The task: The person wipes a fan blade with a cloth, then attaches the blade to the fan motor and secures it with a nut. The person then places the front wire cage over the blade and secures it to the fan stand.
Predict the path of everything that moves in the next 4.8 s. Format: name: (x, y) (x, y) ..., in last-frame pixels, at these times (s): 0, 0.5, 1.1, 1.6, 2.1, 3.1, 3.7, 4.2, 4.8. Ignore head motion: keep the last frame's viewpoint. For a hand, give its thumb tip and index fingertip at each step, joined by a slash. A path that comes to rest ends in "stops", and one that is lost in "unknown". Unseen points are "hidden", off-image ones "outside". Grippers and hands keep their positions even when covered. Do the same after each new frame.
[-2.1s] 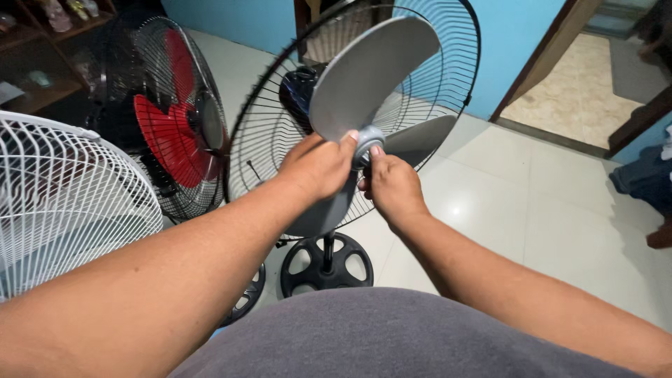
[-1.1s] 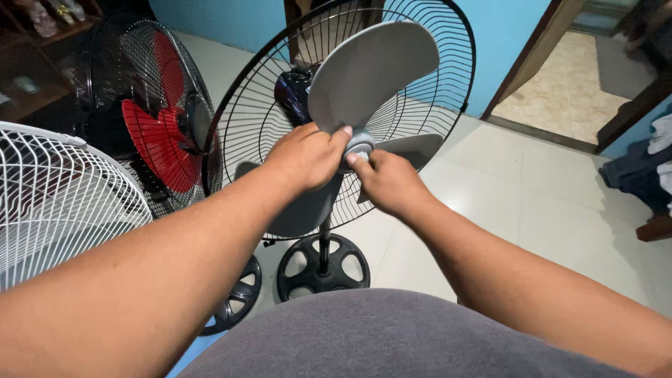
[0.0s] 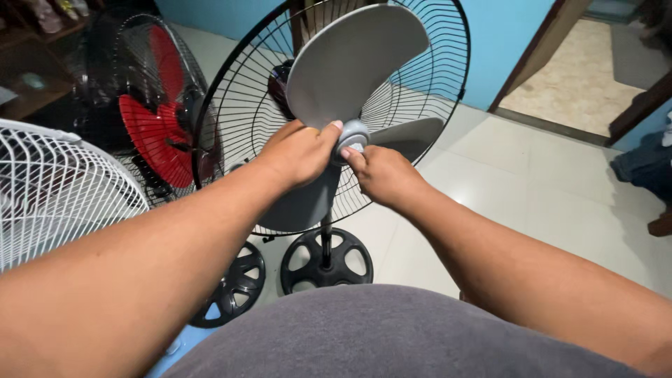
gray plastic blade nut: (354, 145) (353, 140) (351, 141) (354, 138) (357, 141) (344, 194) stops
gray three-wing fan blade: (348, 125) (347, 121) (346, 122) (349, 120) (354, 122) (328, 191) stops
black Greysen front wire cage: hidden hidden hidden hidden hidden (547, 355) (547, 355) (516, 344) (459, 327)
beige cleaning cloth: hidden hidden hidden hidden hidden outside outside (517, 360) (472, 271)
left hand: (337, 123)/(333, 143) (340, 123)/(330, 144) (339, 123)/(334, 143) (342, 121)/(338, 136) (348, 121)/(338, 130) (457, 324)/(449, 298) (456, 336)/(441, 342) (454, 330)/(463, 335) (351, 312)/(353, 309)
right hand: (348, 149)/(363, 175) (357, 136)/(353, 167) (351, 145)/(364, 178) (359, 136)/(352, 168) (362, 134)/(358, 169) (503, 340)/(498, 350) outside (499, 356)/(490, 345) (458, 273)/(481, 248)

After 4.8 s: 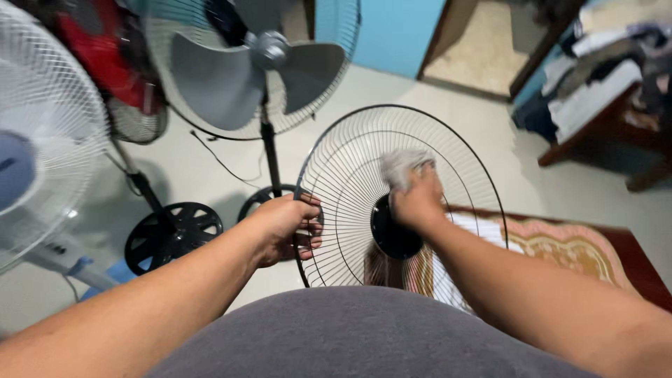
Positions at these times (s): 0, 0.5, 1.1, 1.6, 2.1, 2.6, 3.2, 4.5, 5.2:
black Greysen front wire cage: (399, 210) (349, 202) (392, 184) (396, 197) (383, 214) (367, 198) (328, 213) (277, 26) (278, 25)
beige cleaning cloth: (405, 168) (338, 226) (483, 214) (481, 259) (414, 208) (501, 285) hidden hidden hidden
left hand: (316, 210)/(318, 211) (333, 180)/(339, 202) (284, 173)/(296, 197) (281, 165)/(284, 187) (311, 153)/(315, 179) (330, 128)/(324, 158) (287, 143)/(269, 156) (199, 45)/(102, 65) (211, 45)/(138, 77)
right hand: (401, 185)/(415, 160) (348, 251)/(352, 221) (548, 167)/(497, 175) (519, 228)/(493, 227) (402, 222)/(407, 213) (477, 255)/(511, 249) (418, 153)/(415, 174) outside/(375, 6) (373, 5)/(350, 7)

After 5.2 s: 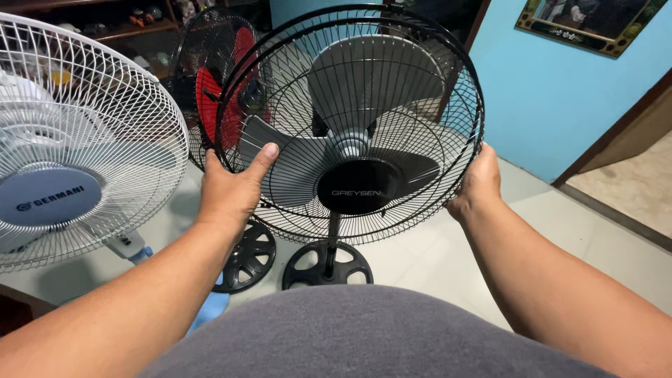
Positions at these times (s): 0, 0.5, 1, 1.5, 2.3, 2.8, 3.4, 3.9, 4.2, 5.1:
left hand: (276, 149)/(207, 149) (276, 142)/(208, 140) (277, 140)/(208, 131) (272, 147)/(213, 132) (271, 139)/(216, 131) (270, 144)/(213, 144) (260, 139)/(218, 135) (264, 141)/(212, 145) (262, 138)/(212, 144) (252, 114)/(210, 102)
right hand: (478, 145)/(450, 137) (475, 144)/(450, 139) (471, 145)/(444, 142) (485, 136)/(457, 131) (491, 137)/(457, 140) (507, 134)/(462, 144) (508, 118)/(459, 128) (451, 98)/(473, 68) (418, 108)/(435, 23) (413, 92)/(420, 16)

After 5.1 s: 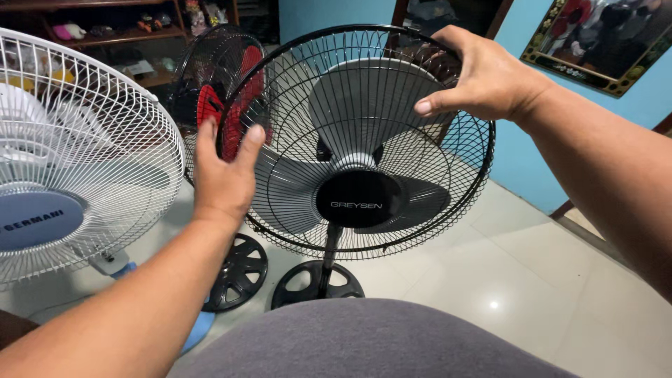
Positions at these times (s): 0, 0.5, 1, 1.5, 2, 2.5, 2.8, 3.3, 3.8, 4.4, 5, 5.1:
left hand: (262, 128)/(221, 114) (256, 120)/(226, 96) (243, 106)/(216, 146) (250, 117)/(233, 155) (239, 115)/(218, 155) (237, 120)/(220, 148) (224, 110)/(208, 145) (260, 137)/(209, 132) (278, 150)/(204, 137) (277, 153)/(205, 138) (269, 149)/(207, 142) (269, 149)/(207, 143)
right hand: (422, 114)/(430, 42) (417, 110)/(431, 49) (410, 94)/(432, 48) (495, 176)/(448, 183) (486, 154)/(443, 168) (492, 150)/(455, 169) (494, 169)/(469, 191) (475, 200)/(429, 209) (449, 218)/(410, 221) (434, 220)/(397, 228) (437, 217)/(389, 238) (438, 217)/(387, 239)

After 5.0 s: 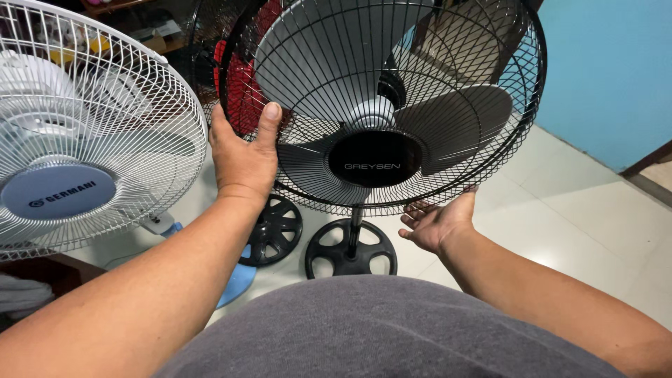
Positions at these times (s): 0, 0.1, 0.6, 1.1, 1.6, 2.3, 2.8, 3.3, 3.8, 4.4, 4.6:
black Greysen front wire cage: (377, 113) (379, 113) (384, 119) (388, 118) (385, 120) (387, 123) (387, 126) (383, 119) (395, 125) (390, 126) (388, 130)
left hand: (280, 108)/(215, 104) (280, 108)/(216, 104) (275, 111)/(216, 107) (260, 107)/(215, 98) (278, 103)/(208, 100) (265, 106)/(229, 96) (308, 125)/(230, 102) (308, 136)/(230, 111) (297, 150)/(233, 123) (303, 139)/(226, 124) (292, 138)/(227, 133)
right hand: (480, 181)/(422, 203) (481, 182)/(419, 204) (426, 212)/(415, 207) (416, 211)/(413, 207) (411, 208)/(409, 201) (412, 210)/(395, 201) (436, 208)/(417, 198) (453, 202)/(421, 200) (446, 207)/(426, 206) (489, 194)/(440, 205) (490, 196)/(441, 202)

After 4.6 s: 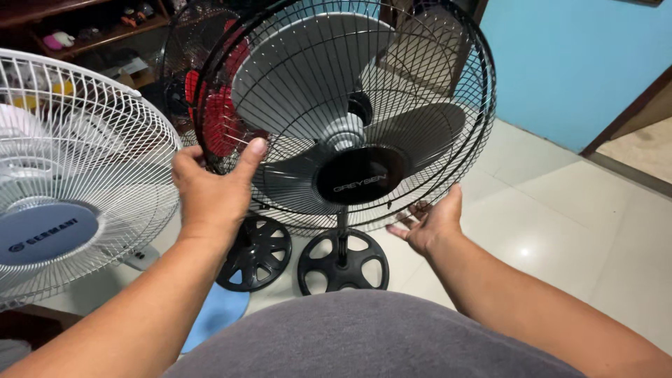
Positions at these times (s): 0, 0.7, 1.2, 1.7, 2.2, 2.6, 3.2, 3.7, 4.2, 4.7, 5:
black Greysen front wire cage: (352, 130) (339, 126) (346, 127) (346, 122) (346, 118) (342, 123) (344, 123) (342, 129) stops
left hand: (259, 145)/(196, 148) (250, 124)/(186, 119) (263, 132)/(186, 124) (264, 113)/(189, 109) (261, 104)/(184, 106) (254, 113)/(179, 121) (248, 104)/(189, 121) (244, 98)/(179, 105) (238, 102)/(179, 115) (240, 100)/(172, 116) (237, 97)/(183, 120)
right hand: (455, 182)/(413, 194) (433, 187)/(400, 197) (437, 182)/(417, 190) (462, 157)/(426, 169) (471, 141)/(433, 159) (478, 137)/(421, 144) (436, 157)/(403, 162) (420, 194)/(383, 212) (434, 172)/(410, 166) (456, 149)/(425, 144) (441, 143)/(399, 151)

